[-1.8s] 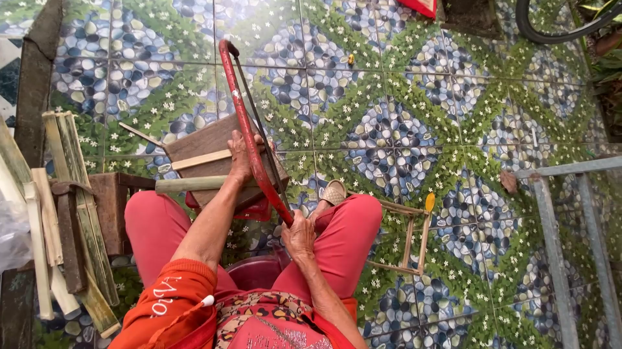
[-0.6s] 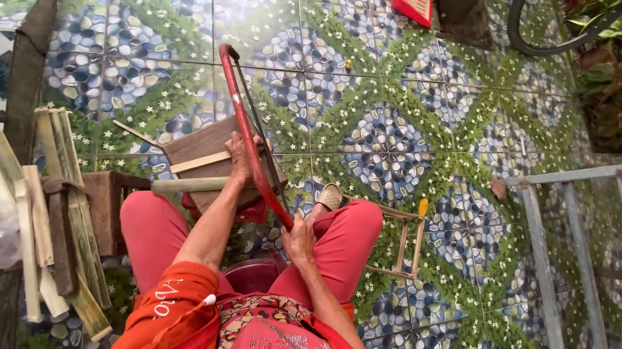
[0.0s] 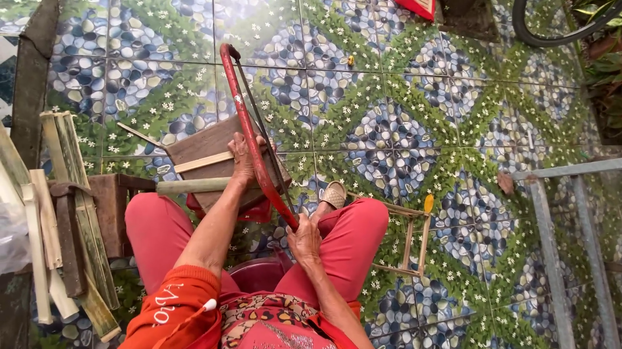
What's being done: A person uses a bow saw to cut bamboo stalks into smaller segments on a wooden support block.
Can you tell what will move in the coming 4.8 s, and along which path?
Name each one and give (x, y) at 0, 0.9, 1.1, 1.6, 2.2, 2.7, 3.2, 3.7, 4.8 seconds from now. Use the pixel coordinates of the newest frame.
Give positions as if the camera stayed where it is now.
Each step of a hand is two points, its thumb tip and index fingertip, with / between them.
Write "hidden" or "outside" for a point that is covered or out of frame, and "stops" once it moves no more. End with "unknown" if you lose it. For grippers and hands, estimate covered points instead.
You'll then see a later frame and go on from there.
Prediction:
red bow saw: (251, 142) (250, 142) (240, 134) (242, 135) (240, 127) (236, 123) (244, 133) (245, 132) (252, 142)
left hand: (265, 150)/(260, 144) (262, 139)/(259, 145) (265, 138)/(257, 143) (240, 129)/(250, 139) (244, 132)/(249, 143) (266, 146)/(263, 150) (261, 138)/(259, 144) (258, 146)/(255, 148) (268, 146)/(263, 147)
right hand: (287, 228)/(292, 223) (289, 227)/(294, 221) (284, 216)/(291, 212) (285, 221)/(294, 215) (280, 211)/(288, 207) (279, 207)/(286, 201) (285, 223)/(293, 217) (286, 222)/(295, 215) (293, 230)/(301, 224)

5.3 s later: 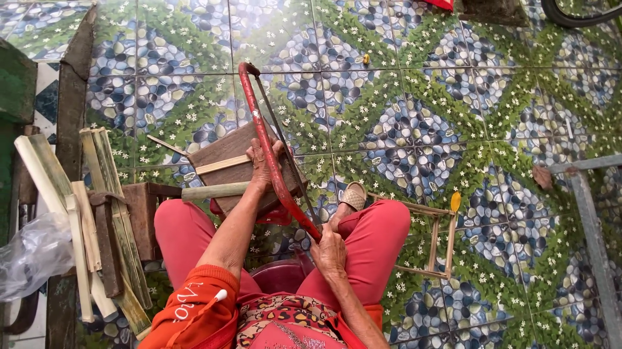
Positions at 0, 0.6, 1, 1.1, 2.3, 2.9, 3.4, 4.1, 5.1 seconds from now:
red bow saw: (269, 153) (269, 141) (262, 144) (262, 144) (401, 118) (399, 113) (405, 110) stops
short green bamboo piece: (232, 189) (231, 191) (233, 191) (232, 190) (235, 190) (238, 192) (238, 192) (238, 191) (235, 177)
left hand: (282, 144)/(278, 149) (285, 160)/(279, 153) (282, 158)/(277, 153) (282, 158)/(276, 154) (255, 158)/(259, 152) (255, 169)/(253, 147) (254, 201)/(254, 185) (247, 195)/(251, 185) (258, 174)/(251, 153)
right hand: (313, 240)/(320, 233) (307, 220)/(312, 217) (310, 232)/(317, 224) (310, 232)/(316, 224) (355, 224)/(354, 226) (384, 223)/(382, 226) stops

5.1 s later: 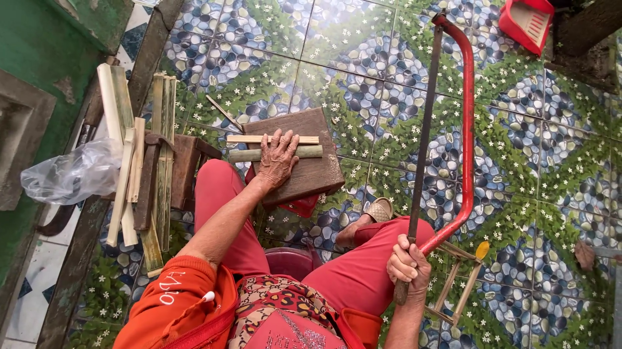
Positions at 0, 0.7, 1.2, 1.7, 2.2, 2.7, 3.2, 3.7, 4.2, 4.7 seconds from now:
left hand: (297, 157)/(298, 136) (296, 154)/(301, 137) (297, 137)/(301, 139) (302, 140)/(302, 139) (306, 155)/(303, 136) (304, 154)/(303, 136) (298, 145)/(304, 140) (285, 136)/(297, 131) (301, 154)/(297, 144) (299, 146)/(297, 143)

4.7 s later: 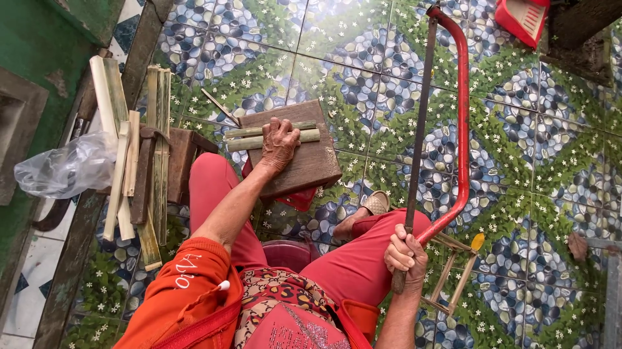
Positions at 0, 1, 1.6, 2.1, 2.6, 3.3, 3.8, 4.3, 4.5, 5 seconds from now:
red bow saw: (463, 126) (463, 123) (386, 106) (388, 116) (388, 114) (393, 114) (393, 114) (391, 111) (391, 114) (374, 112)
left hand: (296, 139)/(294, 136) (286, 140)/(294, 123) (293, 133)/(296, 122) (240, 127)/(217, 117) (210, 125)/(231, 133) (227, 131)/(226, 134) (231, 137)/(230, 137) (226, 129)/(229, 134) (227, 128)/(227, 131) (233, 133)/(231, 133)
right hand: (408, 237)/(405, 238) (405, 236)/(402, 237) (345, 218)/(346, 220) (346, 215)/(347, 222) (346, 216)/(348, 219) (346, 217)/(349, 220) (347, 217)/(349, 219) (347, 216)/(349, 219) (346, 216)/(347, 219) (338, 218)/(340, 220)

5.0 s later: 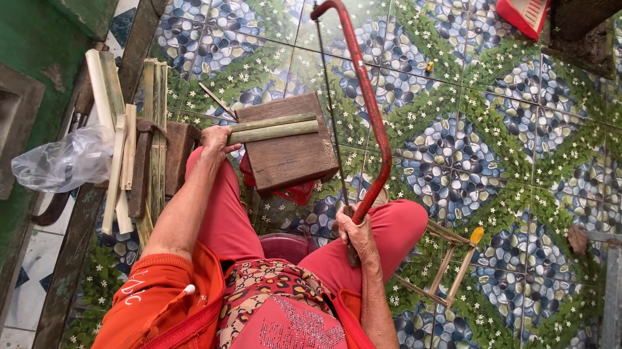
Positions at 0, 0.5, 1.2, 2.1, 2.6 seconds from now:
red bow saw: (372, 107) (370, 110) (370, 116) (314, 102) (315, 107)
right hand: (336, 213)/(338, 215) (331, 212)/(333, 214) (328, 211)/(329, 212) (292, 215)/(290, 213) (282, 211)/(282, 210)

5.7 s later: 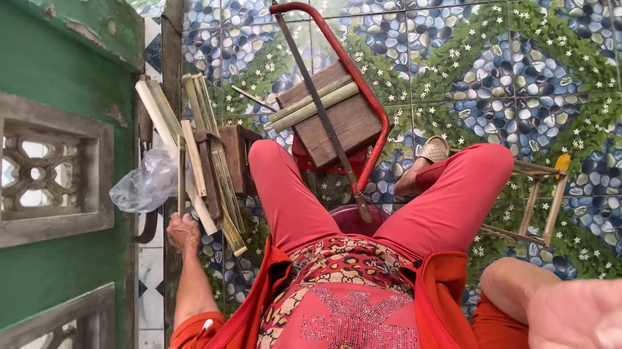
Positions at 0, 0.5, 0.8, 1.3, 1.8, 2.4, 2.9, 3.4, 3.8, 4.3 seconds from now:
long green bamboo slat with node: (181, 179) (144, 156) (218, 107) (246, 115) (255, 126) (256, 142) (319, 162) (356, 164) (358, 163) (360, 174)
left hand: (185, 215)/(181, 218) (200, 176)/(188, 165) (263, 139)/(257, 126) (298, 152)/(291, 139) (293, 147)/(284, 139) (275, 152)/(266, 144) (293, 170)/(292, 167) (298, 169)/(297, 168) (293, 139)/(298, 134) (304, 130)/(307, 112)

